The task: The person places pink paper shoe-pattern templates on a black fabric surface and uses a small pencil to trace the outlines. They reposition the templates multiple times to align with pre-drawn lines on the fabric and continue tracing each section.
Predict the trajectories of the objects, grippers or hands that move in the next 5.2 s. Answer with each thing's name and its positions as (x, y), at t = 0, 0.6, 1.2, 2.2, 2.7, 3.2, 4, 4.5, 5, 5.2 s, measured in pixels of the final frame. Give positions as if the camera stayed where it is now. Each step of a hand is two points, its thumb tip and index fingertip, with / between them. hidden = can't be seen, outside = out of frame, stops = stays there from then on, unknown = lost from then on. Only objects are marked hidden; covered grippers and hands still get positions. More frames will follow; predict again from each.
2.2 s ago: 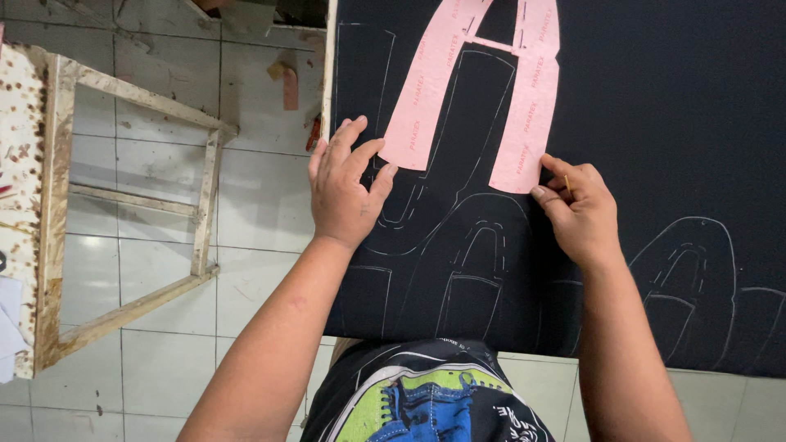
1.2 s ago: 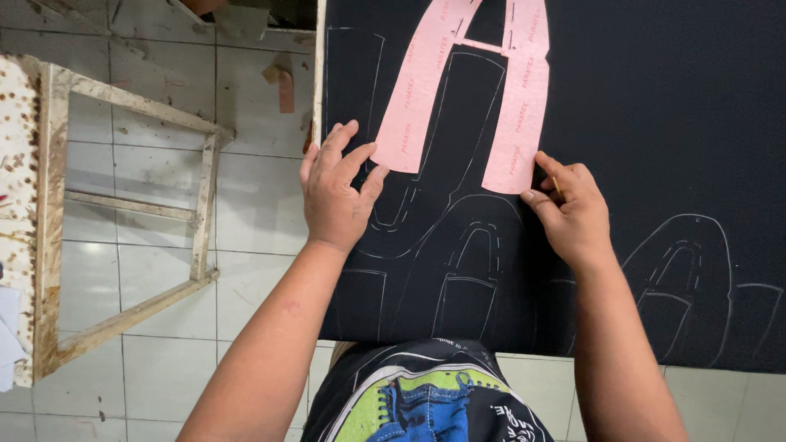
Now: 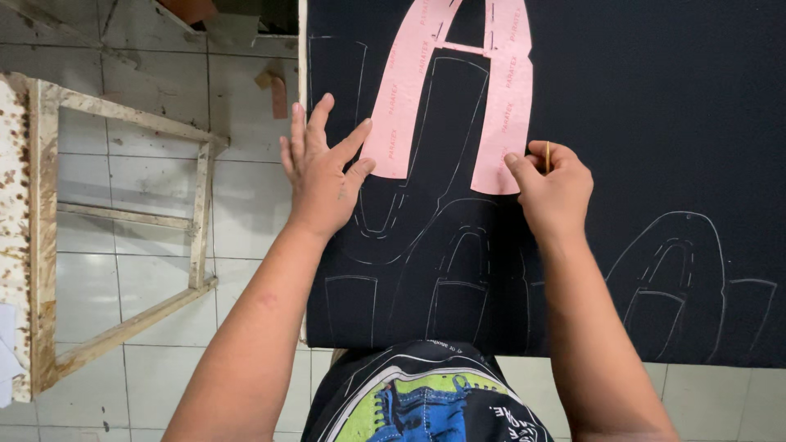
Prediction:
small thin yellow pencil: (547, 157) (548, 143) (548, 141) (550, 141) (550, 140) (547, 139) (550, 141) stops
left hand: (375, 165)/(374, 130) (369, 162)/(371, 131) (349, 167)/(364, 140) (371, 166)/(366, 147) (369, 164)/(365, 145) (371, 160)/(365, 142) (354, 154)/(369, 145) (367, 159)/(368, 144) (374, 161)/(372, 140) (375, 163)/(374, 142)
right hand: (513, 157)/(526, 151) (519, 147)/(528, 158) stops

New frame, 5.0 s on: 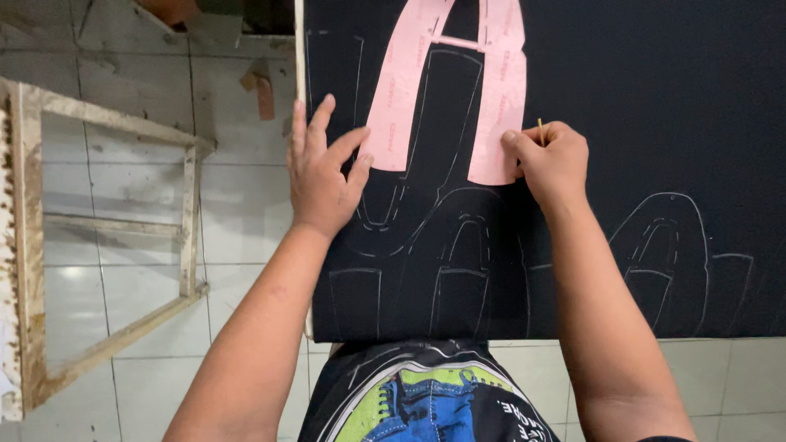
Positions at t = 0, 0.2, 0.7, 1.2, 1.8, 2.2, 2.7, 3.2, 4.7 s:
small thin yellow pencil: (542, 133) (544, 132) (542, 144) (527, 176) (523, 177) (526, 166) (376, 143) (368, 137) hidden
left hand: (370, 156)/(367, 135) (371, 158)/(369, 137) (375, 162)/(380, 131) (393, 176)/(387, 135) (394, 172)/(388, 138) (481, 169)/(448, 105) (476, 154)/(460, 106) (488, 166)/(472, 113) (488, 169)/(492, 85)
right hand: (509, 134)/(519, 144) (510, 133)/(518, 143) (509, 147)/(517, 148) (499, 194)/(517, 154) (499, 193)/(515, 154) (502, 187)/(516, 152) (375, 136)/(378, 139) (361, 154)/(365, 146) outside

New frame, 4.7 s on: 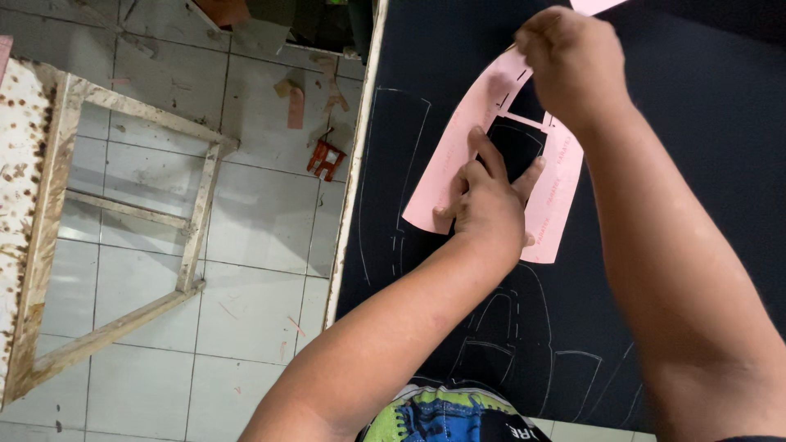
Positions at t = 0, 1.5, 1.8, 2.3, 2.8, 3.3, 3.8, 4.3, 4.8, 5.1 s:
small thin yellow pencil: hidden (594, 101) (588, 135) (580, 177) (564, 251) (563, 267) (545, 267) (528, 266) stops
left hand: (522, 236)/(540, 156) (525, 252)/(540, 162) (524, 252)/(537, 162) (524, 251)/(535, 160) (522, 243)/(530, 150) (517, 240)/(526, 149) (515, 240)/(528, 148) (516, 240)/(528, 150) (508, 234)/(529, 151) (511, 234)/(529, 151)
right hand: (504, 23)/(507, 23) (609, 89)/(603, 93) (600, 126)/(596, 129) (589, 173)/(585, 178) (570, 249)/(568, 246) (565, 270)/(567, 265) (545, 270)/(549, 264) (528, 271)/(531, 264) stops

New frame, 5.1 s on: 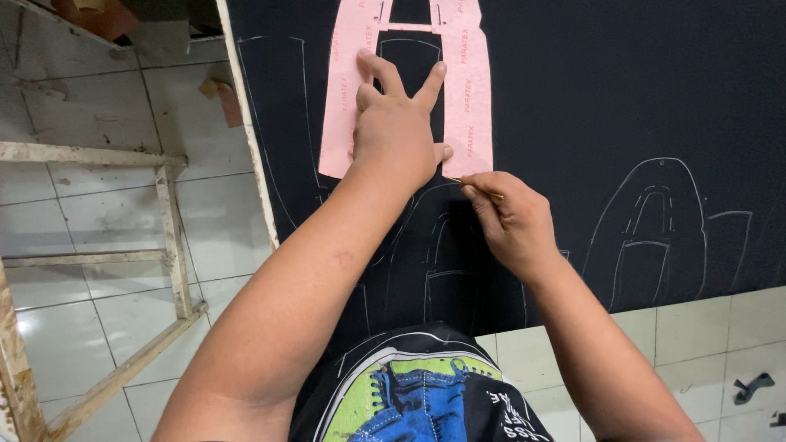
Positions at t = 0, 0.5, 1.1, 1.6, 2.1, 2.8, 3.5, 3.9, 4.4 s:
small thin yellow pencil: (469, 183) (469, 183) (453, 177) (458, 150) (459, 116) (461, 67) (472, 27) (466, 24) (463, 14)
left hand: (449, 154)/(439, 58) (448, 155)/(437, 58) (446, 151)/(430, 59) (358, 121)/(353, 67) (359, 111)/(360, 72) (361, 113)/(363, 79) (362, 115)/(363, 78) stops
right hand: (469, 188)/(469, 181) (464, 184)/(465, 178) (459, 179)/(462, 173) (457, 144)/(464, 142) (457, 69)/(463, 69) (462, 53)/(469, 55) (457, 19)/(459, 23) (449, 21)/(456, 22) (450, 6)/(455, 9)

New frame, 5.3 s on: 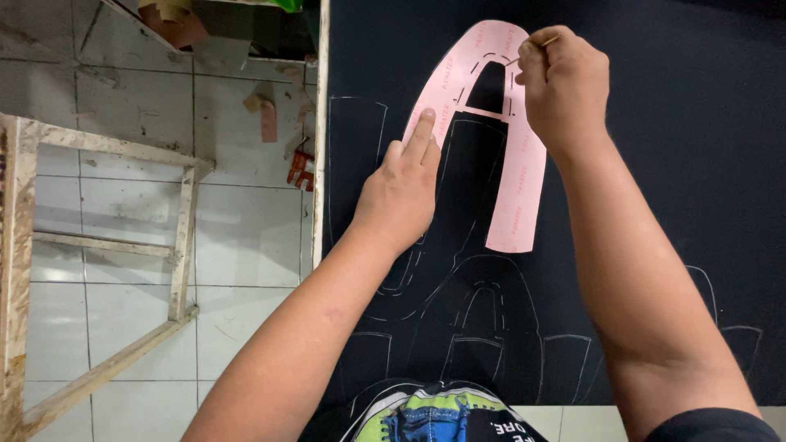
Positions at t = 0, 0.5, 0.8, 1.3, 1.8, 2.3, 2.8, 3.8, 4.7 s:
small thin yellow pencil: (531, 50) (508, 52) (490, 79) (483, 95) (482, 103) (483, 107) (475, 108) (449, 206) (423, 239)
left hand: (418, 177)/(428, 135) (418, 178)/(427, 141) (417, 177)/(427, 136) (417, 175)/(429, 135) (417, 174)/(428, 136) (417, 175)/(429, 138) (408, 183)/(428, 142) (401, 182)/(433, 130) (401, 184)/(433, 125)
right hand: (521, 30)/(521, 39) (496, 37)/(496, 41) (480, 71)/(485, 75) (484, 90)/(486, 93) (481, 98)/(485, 99) (477, 106)/(480, 104) (469, 108)/(471, 104) (441, 213)/(441, 207) (416, 243)/(413, 235)

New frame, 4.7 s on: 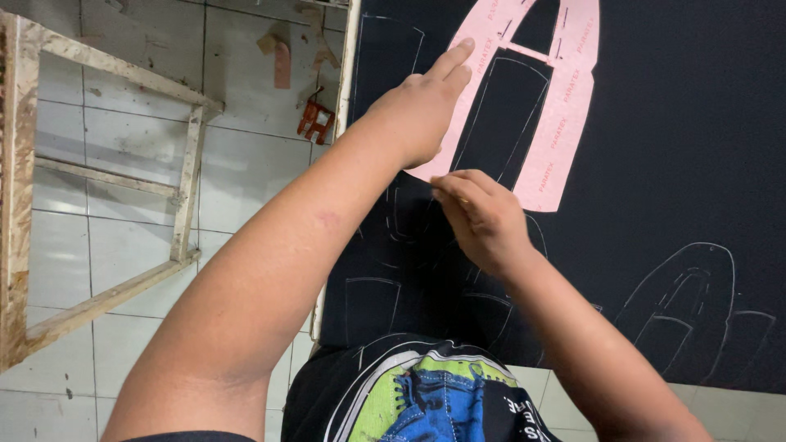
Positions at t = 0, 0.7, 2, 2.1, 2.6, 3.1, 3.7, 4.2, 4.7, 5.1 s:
small thin yellow pencil: (442, 189) (412, 175) outside outside outside outside (519, 18) outside outside outside
left hand: (422, 133)/(464, 69) (420, 126)/(465, 68) (455, 110)/(477, 50) (454, 108)/(480, 38) (451, 107)/(481, 32) (448, 109)/(478, 40) (454, 106)/(478, 48) (453, 103)/(497, 23) (456, 107)/(500, 27) (455, 110)/(523, 48)
right hand: (435, 193)/(433, 183) (415, 191)/(409, 177) outside outside outside outside outside outside outside outside

